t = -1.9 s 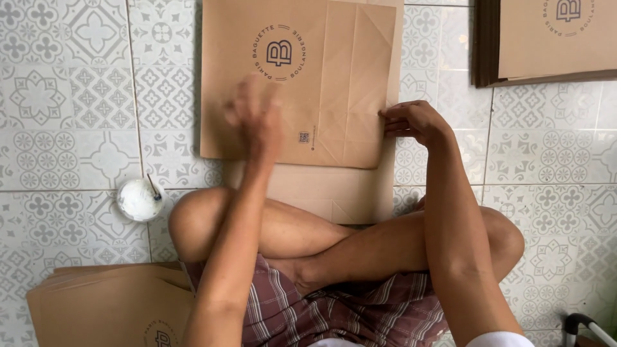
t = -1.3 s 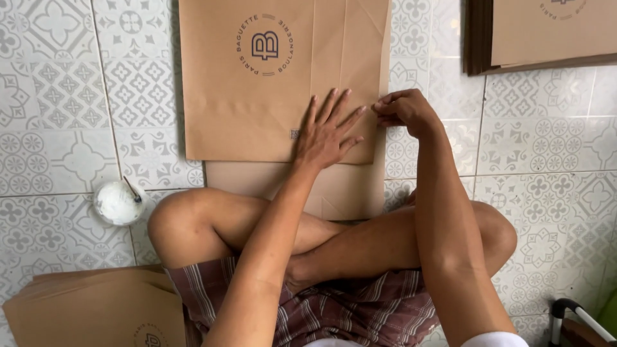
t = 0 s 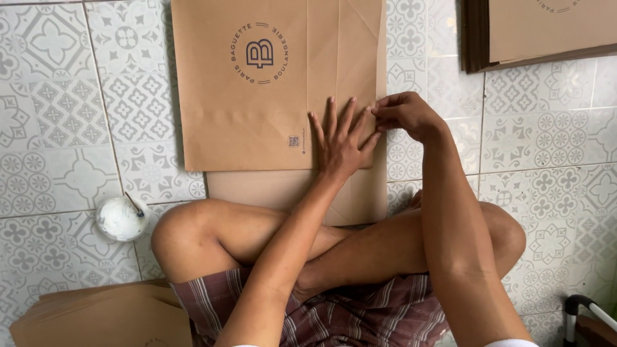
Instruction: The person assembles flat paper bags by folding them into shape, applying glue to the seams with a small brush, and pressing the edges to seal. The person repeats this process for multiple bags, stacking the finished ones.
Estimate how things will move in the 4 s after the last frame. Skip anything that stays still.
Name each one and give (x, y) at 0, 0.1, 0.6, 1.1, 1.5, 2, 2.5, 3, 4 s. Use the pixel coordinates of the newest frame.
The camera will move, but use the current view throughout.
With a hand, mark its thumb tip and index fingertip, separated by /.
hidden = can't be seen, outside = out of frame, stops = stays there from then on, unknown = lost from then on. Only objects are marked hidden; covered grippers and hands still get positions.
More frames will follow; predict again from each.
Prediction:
folded brown paper bag with logo: (278, 71) (277, 71) (278, 72) (279, 72) (279, 72) (279, 70) (281, 71) (296, 69) (292, 76)
left hand: (380, 134)/(370, 108) (377, 133)/(370, 108) (378, 135)/(368, 107) (378, 134)/(365, 107) (378, 135)/(366, 105) (366, 124)/(350, 101) (235, 140)/(218, 109) (207, 115)/(196, 112) (211, 121)/(199, 116)
right hand: (374, 111)/(371, 110) (371, 111)/(370, 110) (370, 111)/(369, 118) (365, 117)/(369, 118) (363, 117)/(368, 118) (367, 120)/(371, 118) (370, 103)/(371, 109) (313, 111)/(323, 85) (350, 122)/(365, 91)

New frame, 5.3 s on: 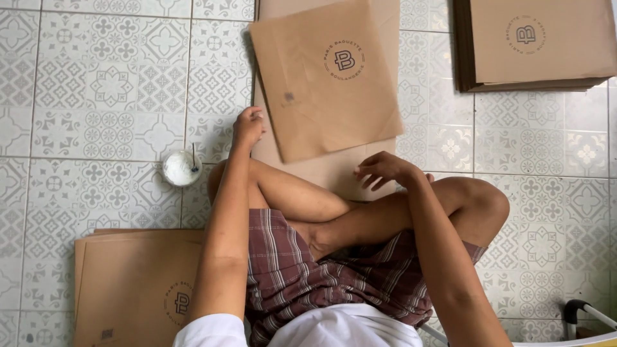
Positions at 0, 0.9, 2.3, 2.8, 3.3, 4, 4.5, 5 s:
folded brown paper bag with logo: (326, 79) (325, 82) (118, 286) (124, 330) (161, 317) hidden hidden hidden
stack of folded brown paper bags: (143, 294) (143, 294) (143, 294) (143, 294) (171, 313) (157, 329) (63, 332) (107, 322)
left hand: (260, 117)/(261, 110) (283, 126)/(268, 105) outside outside outside/(52, 345) (72, 344)/(74, 333) outside outside
right hand: (355, 171)/(356, 174) (385, 123)/(392, 120) (202, 329)/(206, 312) (157, 262)/(155, 235) (190, 259)/(191, 229) (173, 273)/(197, 246) outside/(11, 335) outside

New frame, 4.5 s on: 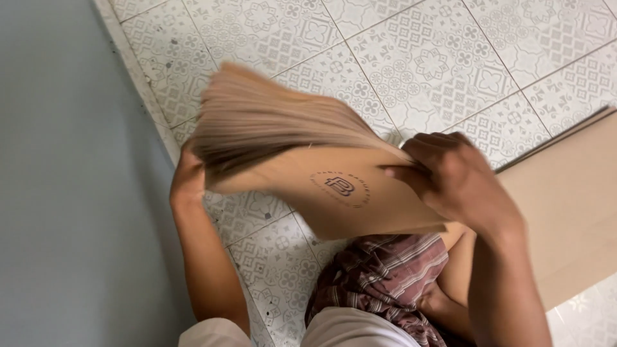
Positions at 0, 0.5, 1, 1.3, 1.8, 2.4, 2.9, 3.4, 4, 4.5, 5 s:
stack of folded brown paper bags: (313, 159) (314, 178) (313, 179) (311, 176) (317, 183) (313, 160) (302, 182) (307, 187) (324, 155) stops
long creased brown paper bag sheet: (569, 202) (569, 202) (569, 202) (569, 202) (569, 202) (569, 202) (569, 202) (569, 202) (569, 202) (549, 212) (552, 210)
left hand: (240, 161)/(229, 144) (247, 171)/(238, 162) (263, 187)/(254, 181) (259, 190)/(250, 186) (258, 173)/(250, 171) (256, 174)/(249, 175) (296, 136)/(279, 140) (297, 137)/(284, 126) (465, 166)/(467, 170) (474, 184)/(462, 165) (471, 177)/(462, 165)
right hand: (390, 173)/(389, 159) (397, 181)/(395, 140) (401, 260)/(408, 157) (386, 198)/(387, 194) (382, 191)/(388, 175) (368, 172)/(378, 160) (335, 203)/(340, 207) (343, 206)/(343, 212) (512, 259)/(491, 251) (529, 279)/(537, 290) (541, 283)/(537, 294)

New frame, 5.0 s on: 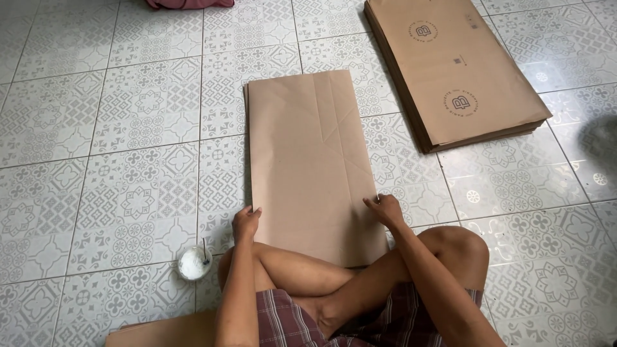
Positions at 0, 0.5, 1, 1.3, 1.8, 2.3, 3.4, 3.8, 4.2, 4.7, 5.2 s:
long creased brown paper bag sheet: (308, 164) (310, 160) (309, 163) (308, 163) (308, 161) (306, 161) (312, 156) (306, 137) (325, 192) (348, 243) (334, 212)
left hand: (261, 208)/(252, 207) (257, 209)/(253, 198) (259, 206)/(251, 195) (260, 205)/(251, 195) (258, 206)/(249, 197) (258, 208)/(249, 199) (261, 152)/(255, 147) (244, 133)/(237, 123) (219, 167)/(219, 162) (201, 205)/(199, 191) (143, 200)/(154, 196)
right hand: (363, 200)/(378, 201) (364, 202)/(382, 193) (366, 201)/(381, 190) (368, 197)/(376, 192) (378, 202)/(377, 201) (374, 203)/(373, 195) (349, 132)/(357, 127) (355, 112)/(362, 105) (401, 143)/(400, 131) (469, 164)/(444, 162) (469, 166)/(475, 140)

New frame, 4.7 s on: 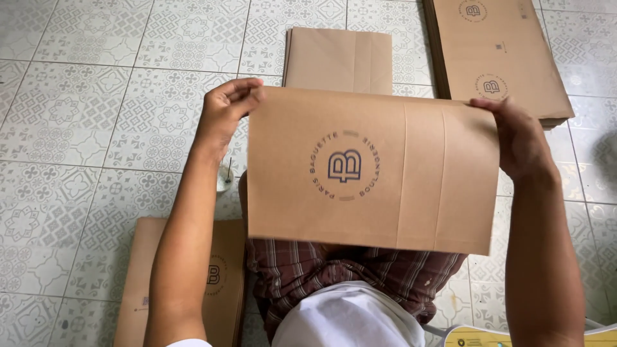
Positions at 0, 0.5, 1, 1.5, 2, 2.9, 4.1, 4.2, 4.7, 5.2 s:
long creased brown paper bag sheet: (371, 166) (369, 125) (338, 119) (363, 96) (379, 104) (362, 102) (363, 69) (368, 65) (351, 71) (347, 128)
left hand: (264, 92)/(261, 84) (234, 60)/(242, 60) (262, 63)/(269, 69) (282, 74)/(281, 68) (307, 78)/(307, 71) (347, 64)/(351, 62) (269, 46)/(263, 23) (282, 73)/(274, 57) (278, 78)/(277, 74) (292, 155)/(279, 141)
right hand: (497, 102)/(475, 103) (497, 103)/(509, 80) (340, 112)/(341, 76) (343, 83)/(342, 74) (321, 79)/(318, 76) (376, 60)/(371, 61) (495, 27)/(483, 27) (493, 19)/(485, 20) (424, 72)/(413, 76) (399, 145)/(415, 141)

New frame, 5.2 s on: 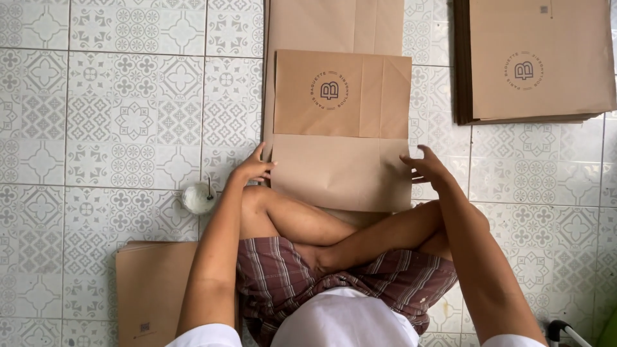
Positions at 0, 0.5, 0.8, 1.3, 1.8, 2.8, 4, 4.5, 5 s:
long creased brown paper bag sheet: (341, 130) (341, 122) (341, 134) (339, 155) (338, 158) (337, 160) (333, 166) (324, 159) (324, 151)
left hand: (278, 164)/(262, 143) (259, 153)/(267, 137) (257, 146)/(259, 151) (263, 163)/(252, 136) (273, 193)/(274, 160) (296, 192)/(299, 187) (274, 186)/(281, 184) (290, 205)/(288, 205) (312, 188)/(314, 192)
right hand: (402, 156)/(420, 145) (418, 160)/(416, 143) (414, 155)/(416, 159) (402, 167)/(437, 136) (389, 171)/(400, 153) (326, 198)/(322, 183) (341, 189)/(335, 186) (359, 190)/(358, 193) (340, 220)/(341, 215)

